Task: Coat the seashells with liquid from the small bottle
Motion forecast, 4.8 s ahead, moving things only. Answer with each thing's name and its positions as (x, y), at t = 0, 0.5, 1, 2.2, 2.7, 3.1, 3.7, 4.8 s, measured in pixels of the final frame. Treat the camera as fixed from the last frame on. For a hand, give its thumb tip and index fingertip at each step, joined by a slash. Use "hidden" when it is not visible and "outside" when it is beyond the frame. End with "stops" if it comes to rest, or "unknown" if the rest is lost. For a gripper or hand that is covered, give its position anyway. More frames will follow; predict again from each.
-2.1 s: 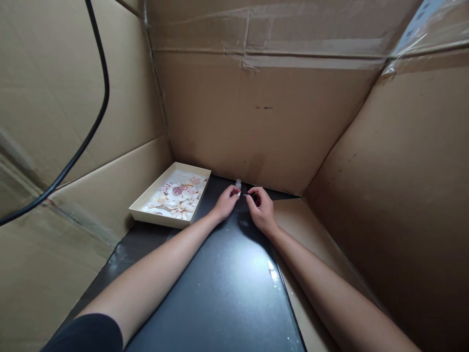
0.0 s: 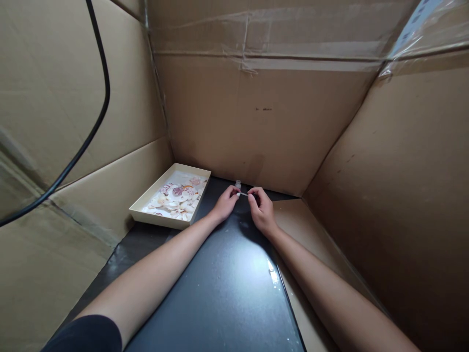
thin applicator brush: (245, 195) (244, 194) (244, 196) (246, 194) (247, 194) (246, 195) (246, 195) (242, 175)
right hand: (249, 196)/(247, 195) (249, 196)/(248, 194) (248, 196)/(247, 195) (250, 196)/(248, 195) (249, 196)/(250, 195) (249, 196)/(250, 194) (250, 196)/(250, 194) (244, 169)/(242, 167)

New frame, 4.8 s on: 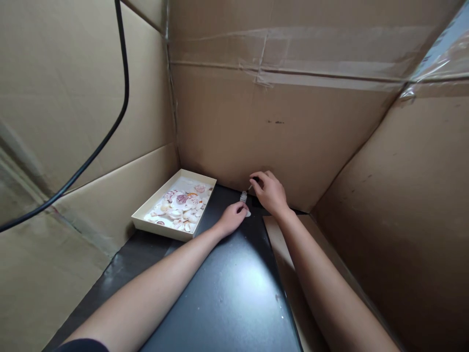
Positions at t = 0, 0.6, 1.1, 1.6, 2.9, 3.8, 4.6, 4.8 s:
thin applicator brush: (249, 187) (246, 188) hidden hidden hidden hidden (256, 209) (253, 210)
left hand: (245, 210)/(249, 213) (245, 211)/(249, 213) (248, 214)/(249, 218) (247, 216)/(242, 221) unknown
right hand: (252, 180)/(250, 178) (248, 184)/(245, 179) (245, 190)/(242, 184) (245, 192)/(242, 187) (244, 192)/(242, 188) (248, 187)/(246, 183) (264, 204)/(262, 203) (258, 208)/(258, 205)

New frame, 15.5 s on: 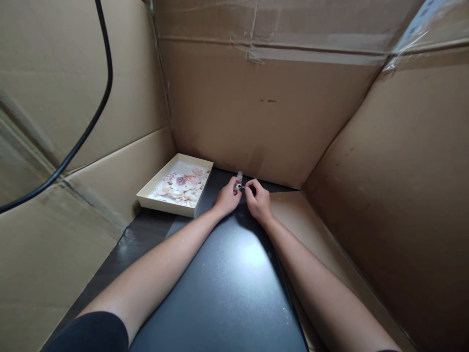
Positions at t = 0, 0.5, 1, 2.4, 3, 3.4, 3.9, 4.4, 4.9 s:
thin applicator brush: (244, 187) (247, 186) (242, 187) (241, 168) (239, 170) (238, 172) (240, 168) (242, 174) (239, 177)
right hand: (248, 188)/(245, 189) (248, 184)/(246, 187) (247, 186)/(243, 191) (239, 163)/(240, 164) (238, 167)/(237, 167) (238, 168)/(237, 169) (241, 163)/(240, 163) (244, 168)/(243, 170) (241, 175)/(240, 174)

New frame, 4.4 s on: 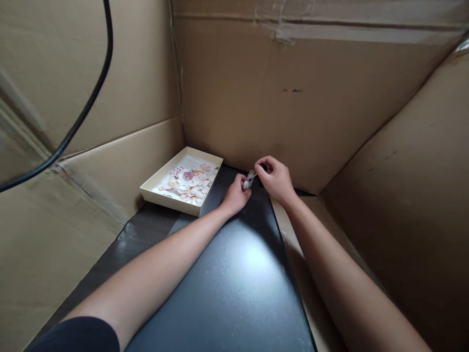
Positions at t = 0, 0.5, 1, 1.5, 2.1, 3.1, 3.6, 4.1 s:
small white seashell: (246, 185) (245, 186) (245, 187) (245, 186) (245, 187) (245, 186) (256, 186) (237, 188)
thin applicator brush: (254, 174) (250, 176) (251, 175) (250, 177) (250, 177) (250, 177) (254, 183) (258, 189)
left hand: (247, 191)/(247, 184) (247, 191)/(247, 184) (248, 192)/(247, 183) (247, 192)/(247, 184) (247, 192)/(247, 184) (247, 190)/(247, 183) (259, 192)/(258, 185) (236, 193)/(238, 189)
right hand: (258, 167)/(256, 169) (253, 174)/(251, 174) (254, 173)/(252, 174) (254, 174)/(252, 174) (252, 175)/(251, 174) (253, 176)/(253, 175) (263, 182)/(258, 183) (265, 193)/(257, 194)

